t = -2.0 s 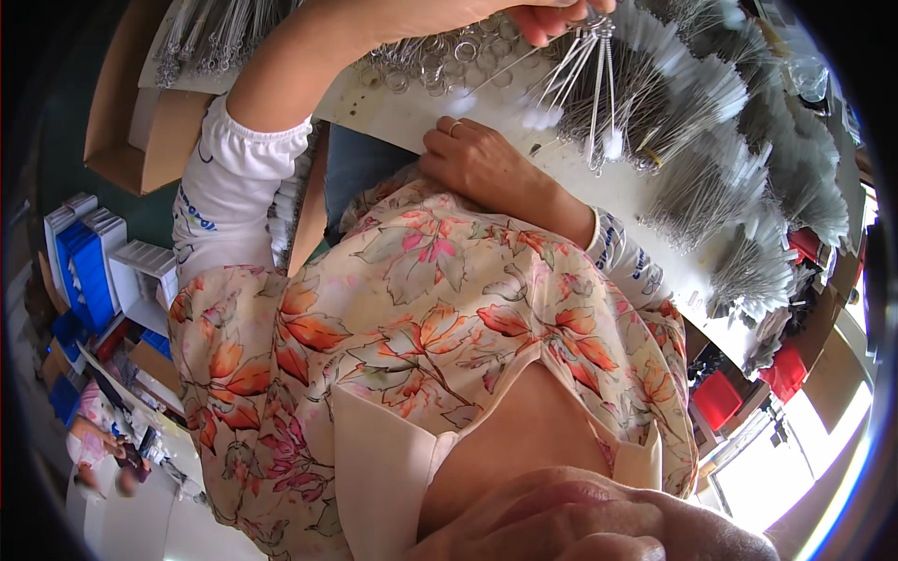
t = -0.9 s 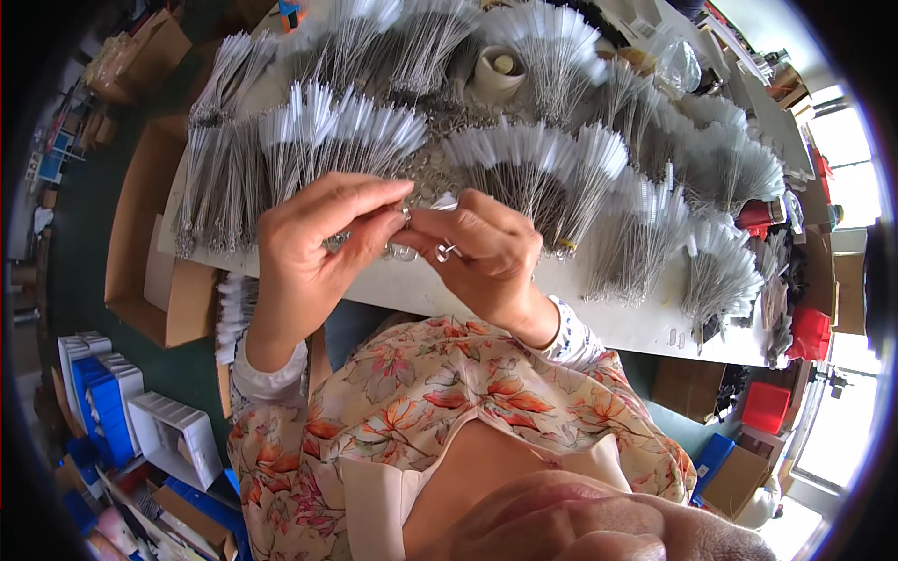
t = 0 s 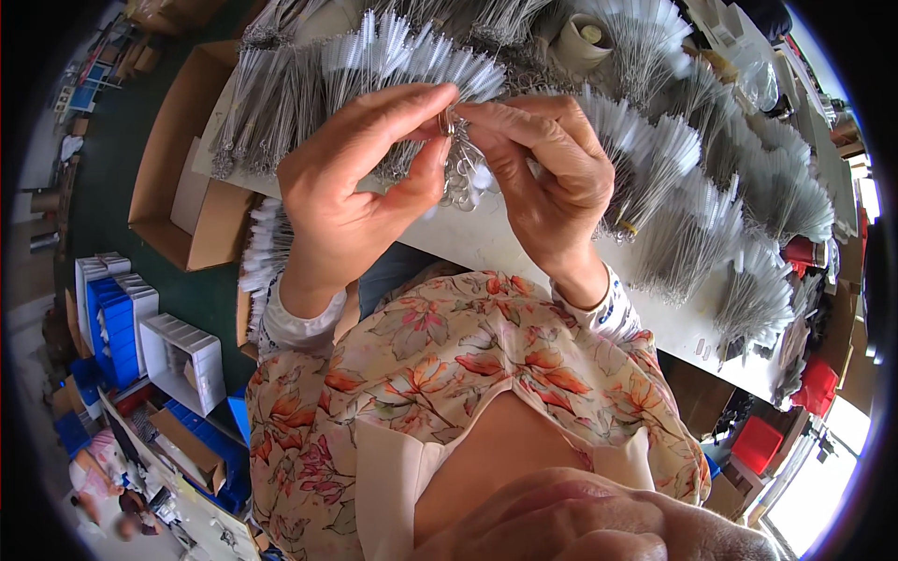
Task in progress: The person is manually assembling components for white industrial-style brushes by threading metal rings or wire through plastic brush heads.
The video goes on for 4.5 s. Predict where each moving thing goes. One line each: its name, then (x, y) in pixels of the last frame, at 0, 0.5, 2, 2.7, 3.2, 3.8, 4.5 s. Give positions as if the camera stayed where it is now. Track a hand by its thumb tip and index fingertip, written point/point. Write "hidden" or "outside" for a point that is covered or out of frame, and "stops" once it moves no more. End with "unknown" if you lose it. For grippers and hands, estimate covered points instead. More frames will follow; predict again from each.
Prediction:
ring-bound set of white wire brushes: (459, 154) (473, 169) (525, 119) hidden hidden hidden hidden
left hand: (436, 139)/(447, 87) (449, 116)/(468, 80) (512, 166)/(502, 124) (388, 266)/(388, 240) outside outside/(319, 0) outside
right hand: (478, 135)/(468, 106) (486, 152)/(483, 127) (530, 130)/(518, 137) (471, 229)/(462, 225) (643, 158)/(636, 148) (655, 75)/(659, 90) (756, 161)/(756, 166)

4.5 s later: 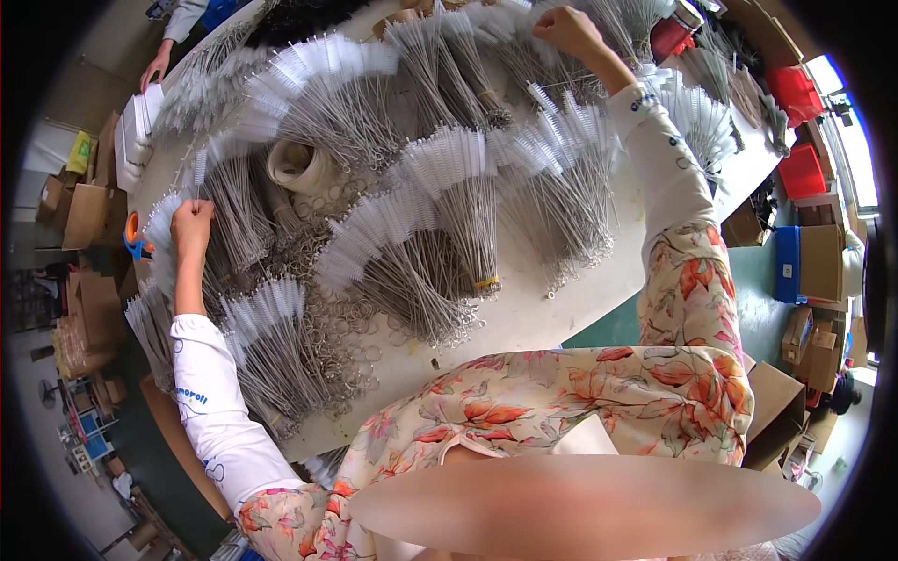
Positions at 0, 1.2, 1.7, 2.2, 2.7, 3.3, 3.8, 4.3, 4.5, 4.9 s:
bunch of large white wire brushes: hidden (253, 344) (217, 299) (382, 365) (446, 360) (567, 296) (365, 364) (385, 390) (434, 362) (348, 386)
metal split ring: hidden hidden hidden hidden hidden hidden (351, 332) (363, 362) (365, 360) (346, 371)
left hand: (209, 199)/(206, 206) (257, 375)/(266, 358) (272, 316)/(279, 288) (361, 320)/(342, 322) (441, 435)/(367, 339) (330, 310)/(332, 303) (338, 348)/(338, 341) (341, 380)/(337, 372) (346, 388)/(340, 369) (339, 395)/(316, 389)
right hand: (542, 26)/(548, 28) (431, 53)/(437, 40) (296, 172)/(279, 176) (348, 274)/(332, 288) (401, 396)/(395, 391) (491, 322)/(496, 318) (363, 368)/(360, 359) (371, 398)/(365, 391) (382, 397)/(368, 397) (350, 389)/(350, 383)

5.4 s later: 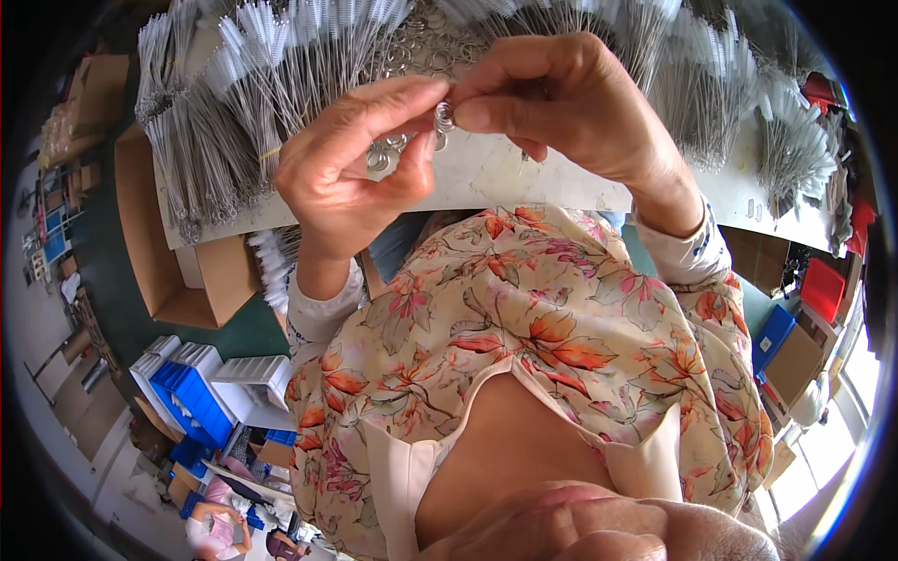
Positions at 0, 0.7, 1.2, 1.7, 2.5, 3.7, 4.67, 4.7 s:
bunch of large white wire brushes: (449, 118) (628, 179) (626, 193) (494, 118) (648, 127) (499, 130) (557, 134) (557, 134)
metal split ring: (439, 112) (500, 170) (500, 170) (500, 170) (500, 170) (500, 170) hidden hidden
metal split ring: hidden (497, 102) (501, 104) (502, 87) (502, 125) (501, 95) hidden hidden
left hand: (422, 119)/(429, 80) (407, 103)/(411, 87) (488, 108)/(490, 101) (486, 83)/(477, 67) (472, 129)/(495, 98) (454, 97)/(478, 60) (349, 45)/(331, 49) (349, 46)/(329, 50)
right hand: (458, 113)/(457, 113) (539, 177)/(538, 172) (521, 190)/(532, 175) (510, 124)/(496, 117) (516, 160)/(499, 147) (513, 96)/(489, 94) (445, 138)/(438, 125) (452, 123)/(444, 106)

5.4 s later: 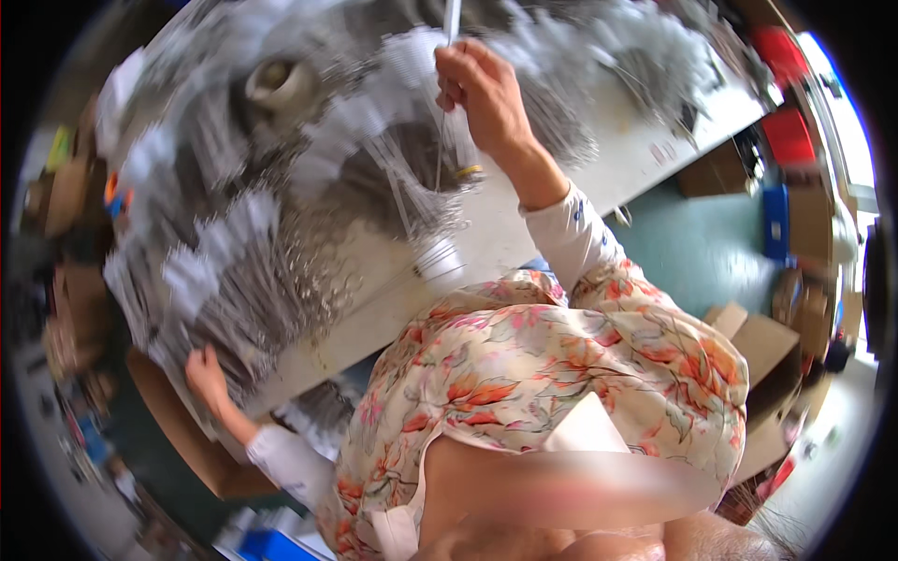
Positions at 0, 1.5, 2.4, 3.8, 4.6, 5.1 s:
bunch of large white wire brushes: (427, 231) (427, 231) (427, 231) (340, 299) (366, 283) (379, 277)
metal split ring: hidden hidden hidden (319, 312) (309, 294) (318, 288)
bunch of thin white wire brushes: (449, 56) (534, 12) (347, 257) (355, 312) (309, 293) (324, 291)
left hand: (208, 343)/(205, 355) (221, 315)/(228, 291) (388, 296)/(268, 214) (315, 316)/(315, 302) (306, 302)/(285, 277) (305, 290)/(307, 283)
right hand: (447, 53)/(441, 70) outside (363, 254)/(355, 258) (357, 312)/(362, 316) (316, 296)/(313, 292) (328, 292)/(325, 288)

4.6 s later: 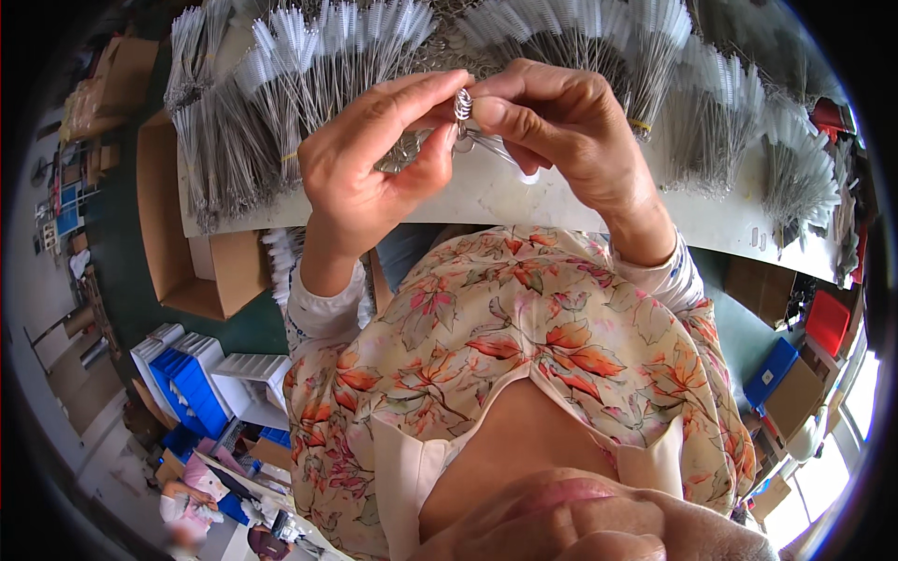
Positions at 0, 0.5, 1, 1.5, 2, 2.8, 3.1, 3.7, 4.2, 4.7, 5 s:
bunch of large white wire brushes: (494, 149) (500, 155) (482, 167) (433, 160) (316, 279) hidden hidden hidden hidden hidden hidden
metal split ring: (460, 109) (459, 115) (434, 129) (356, 157) hidden hidden hidden hidden hidden hidden hidden
bunch of thin white wire brushes: (467, 107) (469, 121) (461, 146) (384, 174) hidden hidden hidden hidden hidden hidden hidden
left hand: (441, 118)/(454, 70) (445, 106)/(447, 102) (405, 126)/(433, 111) (310, 153)/(351, 133) (384, 221)/(381, 218) (302, 204)/(325, 197) (251, 9)/(248, 18) outside outside unknown
right hand: (482, 113)/(465, 111) (477, 124)/(470, 119) (476, 143)/(461, 137) (398, 164)/(390, 149) (455, 196)/(451, 193) (485, 142)/(474, 138) (639, 31)/(625, 21) outside (733, 12)/(735, 15) unknown

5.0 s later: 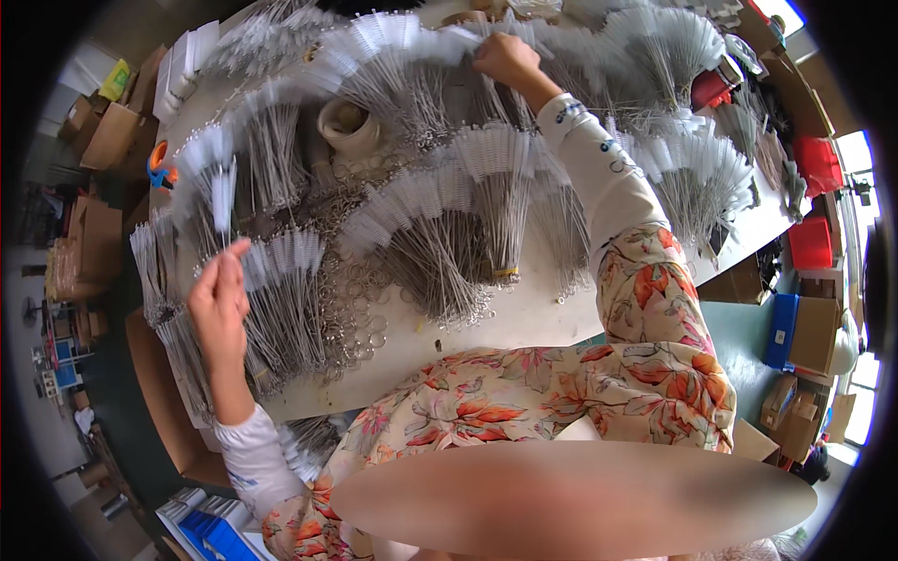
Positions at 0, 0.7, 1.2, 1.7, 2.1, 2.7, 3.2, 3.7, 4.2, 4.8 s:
bunch of large white wire brushes: (224, 213) (367, 149) (486, 326) (468, 355) (598, 299) (379, 392) (440, 372) (424, 377) (352, 374) (362, 374)
metal split ring: hidden hidden hidden (377, 337) (375, 339) (370, 354) (370, 382) (356, 384) (348, 371) (355, 370)
left hand: (224, 256)/(239, 243) (353, 239)/(346, 214) (466, 324)/(472, 315) (461, 366)/(457, 351) (387, 348)/(381, 341) (345, 363)/(357, 351) (361, 379)/(363, 371) (354, 389)/(345, 371) (345, 377)/(336, 360) (349, 377)/(343, 356)
right hand: (480, 61)/(487, 54) (345, 199)/(333, 193) (490, 238)/(471, 240) (479, 345)/(481, 342) (519, 325)/(521, 321) (384, 395)/(377, 388) (391, 411)/(384, 411) (375, 415)/(369, 409) (359, 375)/(360, 371) (371, 377)/(370, 370)

